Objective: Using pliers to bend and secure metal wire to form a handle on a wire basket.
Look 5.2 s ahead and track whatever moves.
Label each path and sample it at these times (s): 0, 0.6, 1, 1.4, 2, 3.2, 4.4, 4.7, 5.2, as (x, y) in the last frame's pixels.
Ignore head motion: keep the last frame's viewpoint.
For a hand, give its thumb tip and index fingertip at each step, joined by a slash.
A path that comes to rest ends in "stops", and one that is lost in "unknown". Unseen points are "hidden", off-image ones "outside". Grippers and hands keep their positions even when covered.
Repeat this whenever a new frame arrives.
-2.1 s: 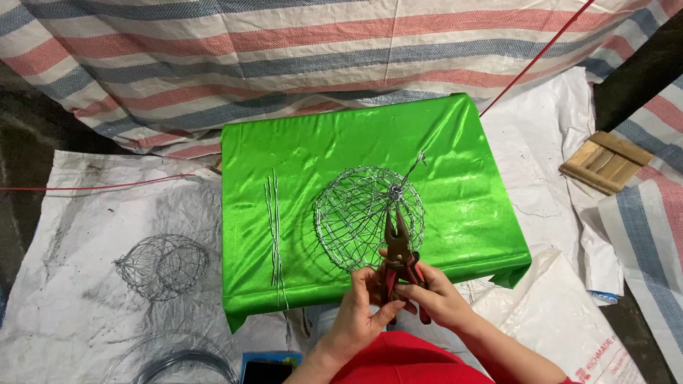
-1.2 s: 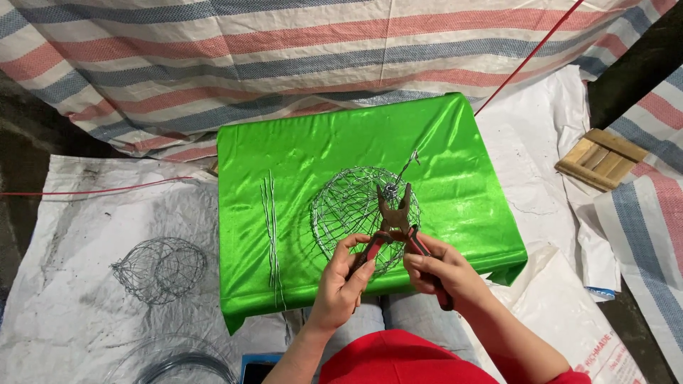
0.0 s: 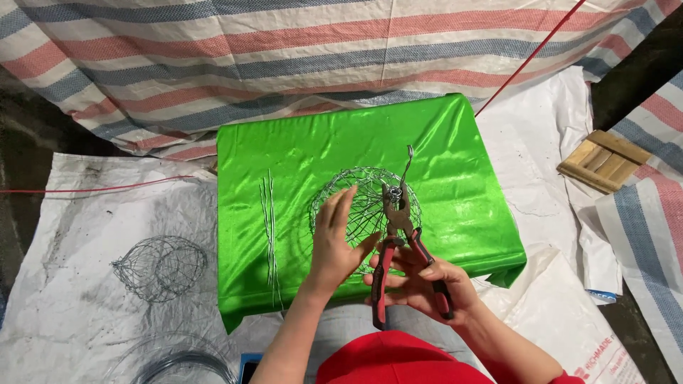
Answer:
red and black pliers: (403, 247) (415, 249) (408, 248) (412, 248) (419, 261) (465, 244) (462, 249) (461, 223) (449, 201)
wire basket with hook handle: (365, 217) (358, 218) (361, 218) (365, 222) (371, 224) (385, 241) (383, 210) (377, 220) (369, 221)
left hand: (383, 234)/(356, 188) (400, 228)/(399, 187) (398, 232)/(392, 184) (397, 223)/(393, 185) (394, 235)/(404, 207) (395, 175)/(412, 171) (399, 133)/(388, 133) (365, 113)/(351, 124) (374, 149)/(350, 152)
right hand: (428, 278)/(388, 244) (441, 276)/(394, 259) (445, 277)/(387, 249) (452, 273)/(391, 250) (450, 284)/(402, 263) (472, 275)/(446, 232) (457, 267)/(447, 239) (452, 241)/(455, 221) (441, 215)/(457, 193)

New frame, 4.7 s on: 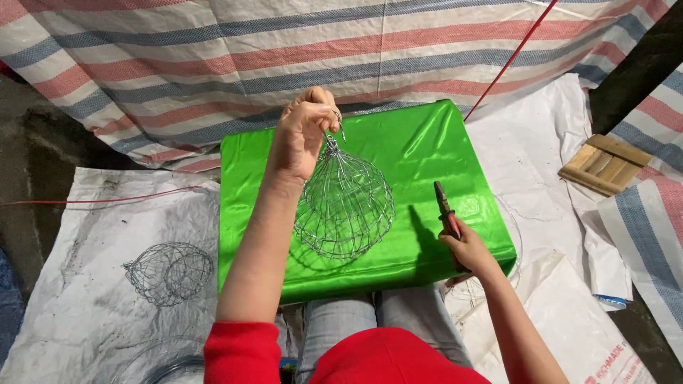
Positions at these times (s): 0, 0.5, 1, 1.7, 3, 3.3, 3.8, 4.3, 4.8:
red and black pliers: (449, 222) (441, 203) (435, 210) hidden (425, 208) stops
wire basket with hook handle: (343, 202) (342, 208) (338, 211) (319, 205) (334, 206) (332, 202) (344, 217) (346, 222) (349, 224)
left hand: (329, 107)/(319, 118) (344, 142)/(324, 146) (301, 170)/(299, 142) (340, 177)/(333, 161) (329, 176)/(328, 165) (274, 189)/(281, 178) (272, 226)/(283, 206) (270, 227)/(283, 208) (253, 216)/(269, 198)
right hand: (440, 240)/(443, 220) (433, 217)/(447, 195) (424, 214)/(443, 188) (320, 143)/(308, 141) (410, 197)/(413, 188) (417, 199)/(413, 189) (396, 212)/(384, 195) (385, 214)/(384, 202) (389, 200)/(386, 196)

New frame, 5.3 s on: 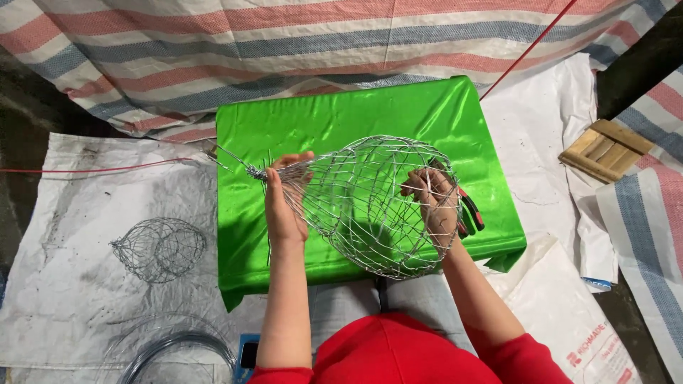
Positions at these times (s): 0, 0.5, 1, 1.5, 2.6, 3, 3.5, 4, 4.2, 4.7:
wire basket with hook handle: (367, 201) (336, 203) (329, 208) (331, 209) (355, 163) (349, 197) (354, 193) (353, 192) (353, 193) (367, 191)
left hand: (266, 171)/(296, 157) (252, 179)/(272, 171) (261, 182)/(279, 171) (264, 182)/(284, 171) (311, 148)/(316, 136) (372, 160)/(362, 152) (352, 181)/(330, 142) (338, 181)/(327, 150) (342, 184)/(332, 156) (384, 187)/(360, 167)
right hand: (413, 176)/(412, 175) (419, 180)/(416, 171) (390, 182)/(394, 166) (380, 203)/(379, 184) outside outside (387, 175)/(384, 169) (373, 181)/(380, 157) (374, 184)/(379, 162) (407, 160)/(401, 146)

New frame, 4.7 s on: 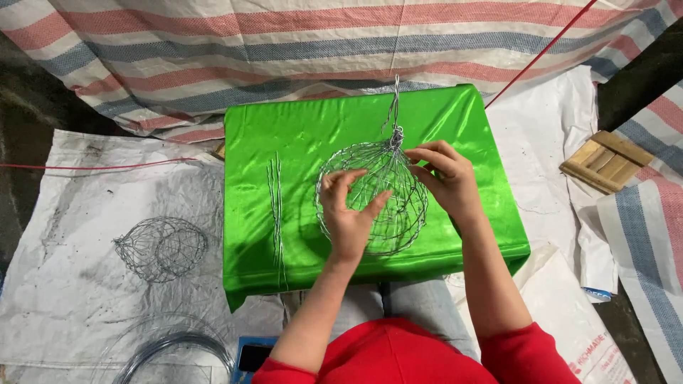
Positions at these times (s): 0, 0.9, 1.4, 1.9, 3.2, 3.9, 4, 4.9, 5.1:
wire basket with hook handle: (374, 195) (380, 200) (380, 200) (363, 207) (381, 205) (379, 208) stops
left hand: (391, 192)/(367, 171) (386, 176)/(372, 151) (393, 166)/(395, 154) (413, 182)/(390, 141) (383, 168)/(386, 161) (371, 169)/(372, 164) (371, 172)/(370, 167) (381, 205)/(372, 199) (374, 200)/(374, 197)
right hand: (412, 166)/(407, 152) (408, 163)/(401, 150) (383, 140)/(377, 142) (411, 127)/(397, 127) (432, 136)/(422, 127) (389, 193)/(402, 169) (397, 183)/(399, 167) (404, 188)/(411, 151) (405, 195)/(417, 166)

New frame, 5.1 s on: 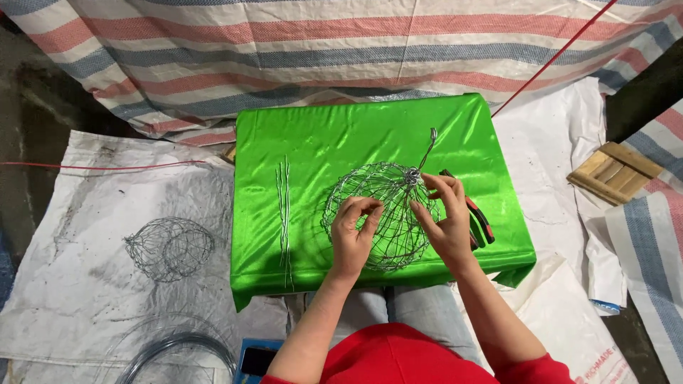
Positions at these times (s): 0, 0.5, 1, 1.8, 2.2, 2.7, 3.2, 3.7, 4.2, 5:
wire basket with hook handle: (381, 213) (381, 215) (381, 215) (383, 213) (382, 214) (386, 215) (378, 211) (378, 200) stops
left hand: (381, 204)/(381, 202) (391, 210)/(386, 206) (384, 207)/(385, 200) (394, 195)/(390, 189) (393, 202)/(385, 195) (369, 198)/(372, 177) (365, 206)/(357, 182) (381, 192)/(360, 185) (401, 204)/(380, 193) (406, 209)/(380, 193)
right hand: (411, 201)/(424, 172) (409, 204)/(419, 180) (406, 206)/(417, 182) (407, 208)/(417, 182) (406, 210)/(419, 183) (399, 219)/(421, 183) (389, 220)/(407, 177) (408, 200)/(414, 184) (408, 205)/(406, 198) (417, 201)/(416, 198)

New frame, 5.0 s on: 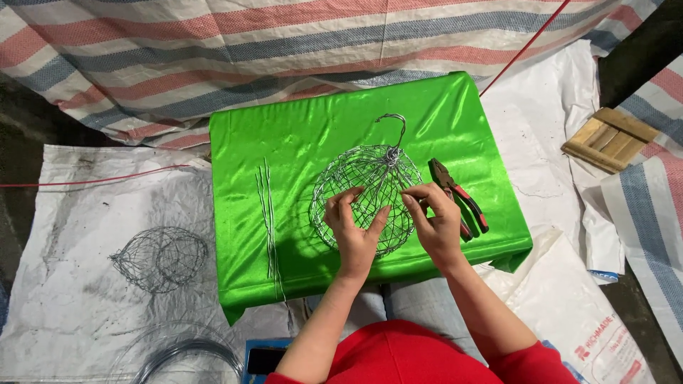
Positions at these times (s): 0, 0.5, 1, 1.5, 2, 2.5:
right hand: (403, 196)/(401, 192) (402, 196)/(399, 189) (403, 189)/(411, 174) (403, 181)/(410, 174) (402, 193)/(400, 188) (401, 196)/(406, 180)

